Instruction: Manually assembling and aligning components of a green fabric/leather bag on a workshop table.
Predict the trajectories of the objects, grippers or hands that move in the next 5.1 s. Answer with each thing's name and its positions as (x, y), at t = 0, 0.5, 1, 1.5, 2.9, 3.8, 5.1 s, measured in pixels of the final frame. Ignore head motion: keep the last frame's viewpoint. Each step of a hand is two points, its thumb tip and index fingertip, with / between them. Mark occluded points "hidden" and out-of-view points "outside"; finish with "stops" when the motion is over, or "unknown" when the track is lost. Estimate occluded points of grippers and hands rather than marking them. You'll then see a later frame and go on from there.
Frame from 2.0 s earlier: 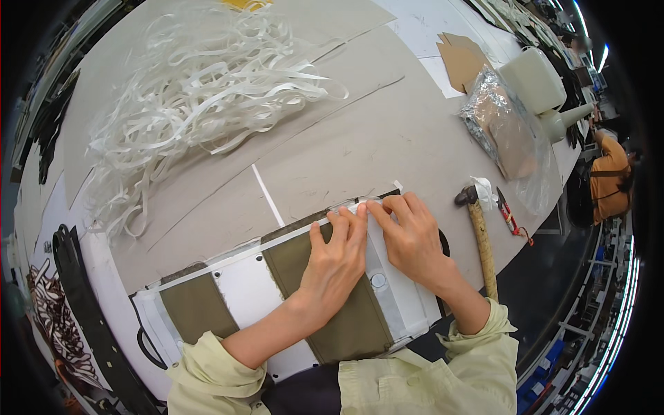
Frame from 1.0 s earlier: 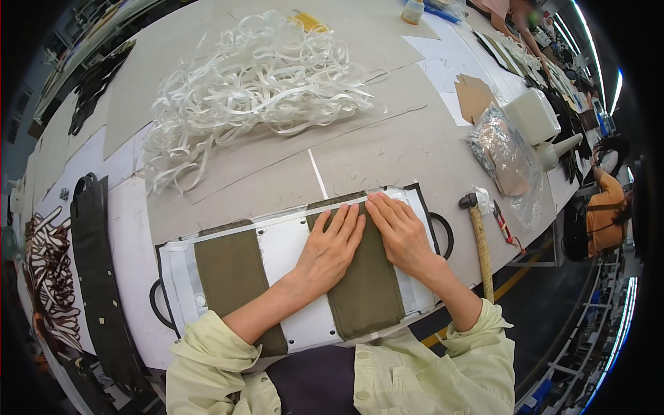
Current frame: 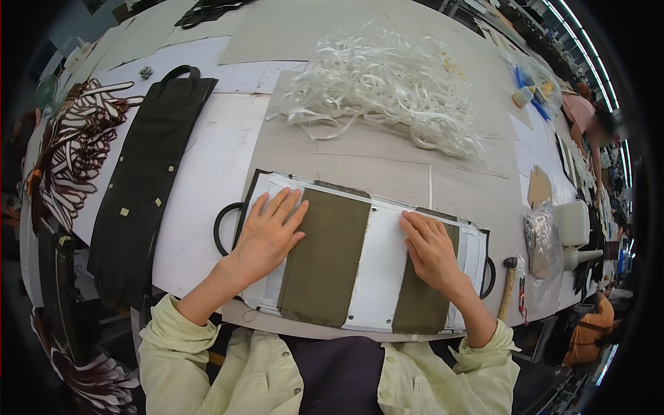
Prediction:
olive green bag panel with white reinforcement and handles: (380, 267) (378, 268) (372, 263) (371, 260) (366, 262) (367, 262) (373, 261)
left hand: (298, 235)/(303, 204) (258, 177)/(259, 160) (271, 179)/(269, 176) (270, 179)/(267, 177) (249, 191)/(264, 177) (250, 200)/(263, 184) (247, 207)/(270, 182)
right hand: (409, 243)/(405, 222) (295, 180)/(288, 166) (304, 190)/(299, 180) (304, 199)/(285, 187) (292, 188)/(280, 181) (293, 190)/(281, 182) (296, 198)/(287, 187)

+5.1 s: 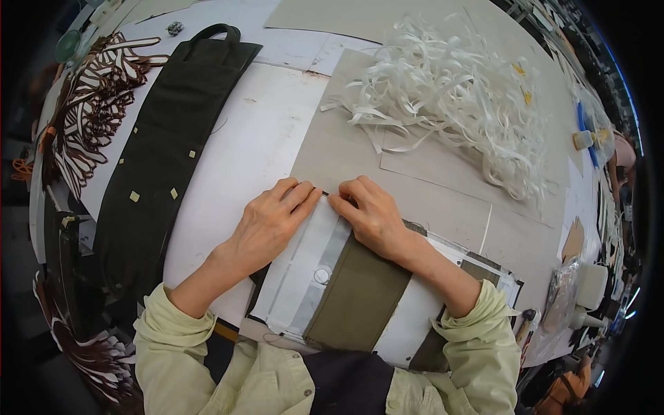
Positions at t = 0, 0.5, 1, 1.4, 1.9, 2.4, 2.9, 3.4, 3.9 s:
left hand: (285, 213)/(317, 190) (289, 215)/(318, 191) (293, 218)/(321, 193) (303, 220)/(326, 193) (306, 222)/(327, 194) (308, 226)/(335, 198) (320, 233)/(349, 204) (333, 239)/(359, 208) (341, 242)/(365, 210)
right hand: (345, 213)/(338, 199) (352, 212)/(339, 198) (352, 214)/(341, 203) (353, 214)/(339, 201) (359, 219)/(347, 204) (364, 215)/(354, 203) (382, 228)/(367, 211) (393, 233)/(378, 217) (404, 237)/(390, 222)

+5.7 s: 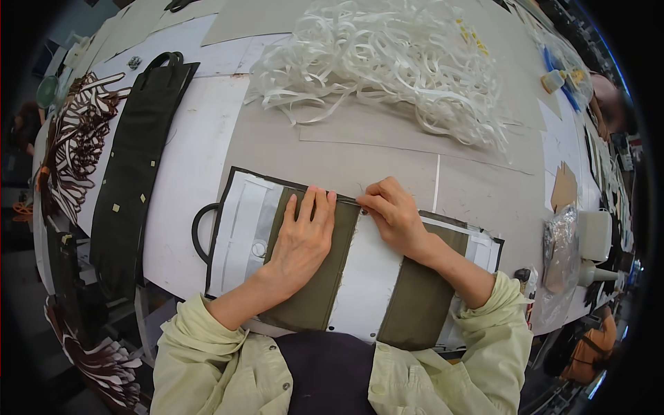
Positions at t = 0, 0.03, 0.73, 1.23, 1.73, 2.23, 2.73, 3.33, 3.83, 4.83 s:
left hand: (315, 228)/(330, 192) (314, 228)/(330, 192) (329, 231)/(342, 197) (330, 231)/(347, 199) (338, 229)/(360, 200) (344, 233)/(366, 203) (356, 238)/(384, 207) (371, 241)/(398, 212) (367, 243)/(405, 217) (388, 245)/(417, 220)
right hand: (368, 205)/(362, 198) (369, 206)/(362, 199) (367, 218)/(362, 204) (372, 208)/(367, 202) (385, 216)/(378, 208) (384, 216)/(385, 210) (403, 220)/(400, 217) (414, 221)/(416, 217) (424, 232)/(416, 222) (441, 240)/(437, 231)

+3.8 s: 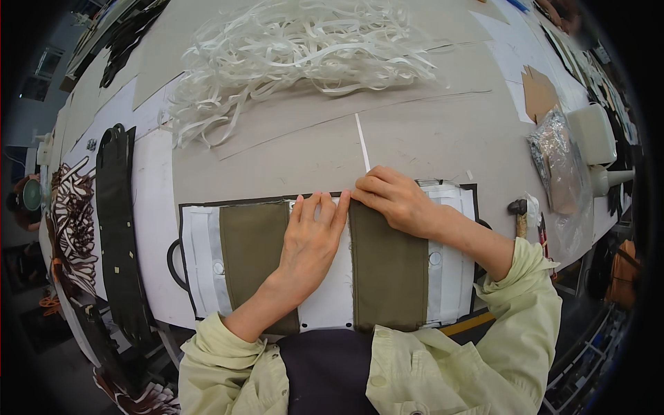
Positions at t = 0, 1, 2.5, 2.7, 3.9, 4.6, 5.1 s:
left hand: (319, 230)/(346, 193) (341, 226)/(360, 191) (401, 219)/(424, 188) (401, 219)/(422, 188) (405, 218)/(429, 191) (406, 215)/(436, 187) (410, 216)/(439, 188)
right hand: (377, 200)/(359, 193) (401, 201)/(388, 194) (446, 197)/(442, 190) (450, 201)/(443, 191) (440, 201)/(439, 194) (471, 215)/(470, 195) (457, 214)/(453, 193)

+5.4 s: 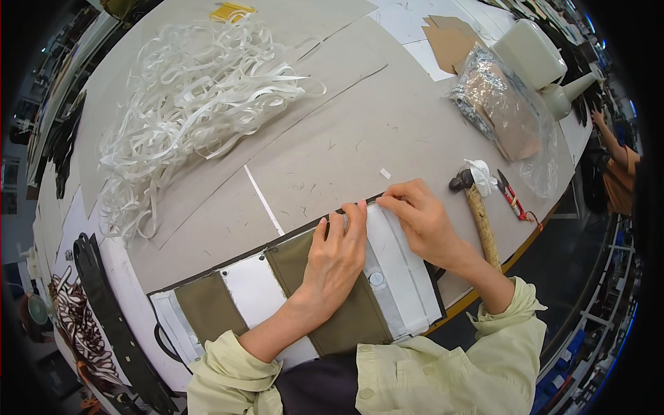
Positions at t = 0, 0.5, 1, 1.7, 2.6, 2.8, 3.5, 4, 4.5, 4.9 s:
wooden-handled hammer with white-wrapped head: (480, 217) (480, 217) (480, 217) (480, 217) (480, 217) (480, 217) (480, 217) (480, 217) (482, 223) (421, 213)
right hand: (398, 222)/(384, 202) (392, 223)/(377, 202) (388, 226)/(375, 202) (380, 221)/(369, 205) (384, 216)/(368, 198) (381, 212)/(365, 199) (359, 188)/(366, 183) (361, 195)/(354, 192) (465, 208)/(465, 189) (409, 202)/(413, 166)

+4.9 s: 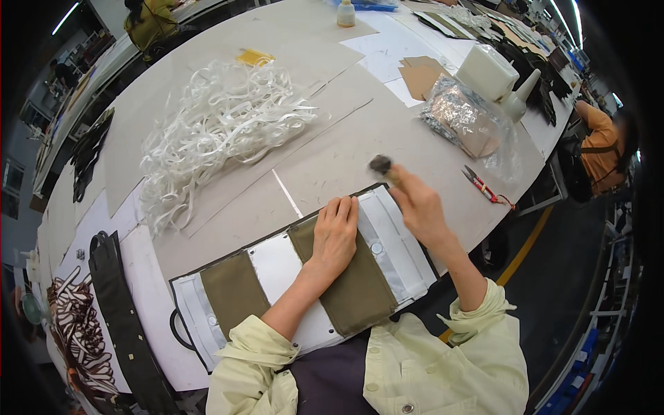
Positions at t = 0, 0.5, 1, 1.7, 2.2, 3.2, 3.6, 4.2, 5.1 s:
wooden-handled hammer with white-wrapped head: (406, 195) (392, 205) (373, 212) (325, 220) (320, 232) (258, 241) (251, 232) (254, 252) (212, 266)
left hand: (345, 227)/(353, 199) (298, 245)/(299, 215) (296, 252)/(294, 226) (295, 258)/(296, 231) (268, 280)/(266, 256) (254, 273)/(250, 253) (254, 278)/(248, 259) (214, 298)/(205, 271) (217, 301)/(208, 278)
right hand: (396, 190)/(395, 162) (382, 207)/(378, 180) (363, 215)/(351, 187) (327, 227)/(305, 197) (326, 236)/(305, 211) (272, 241)/(247, 217) (267, 243)/(241, 219) (273, 253)/(242, 233) (230, 266)/(204, 251)

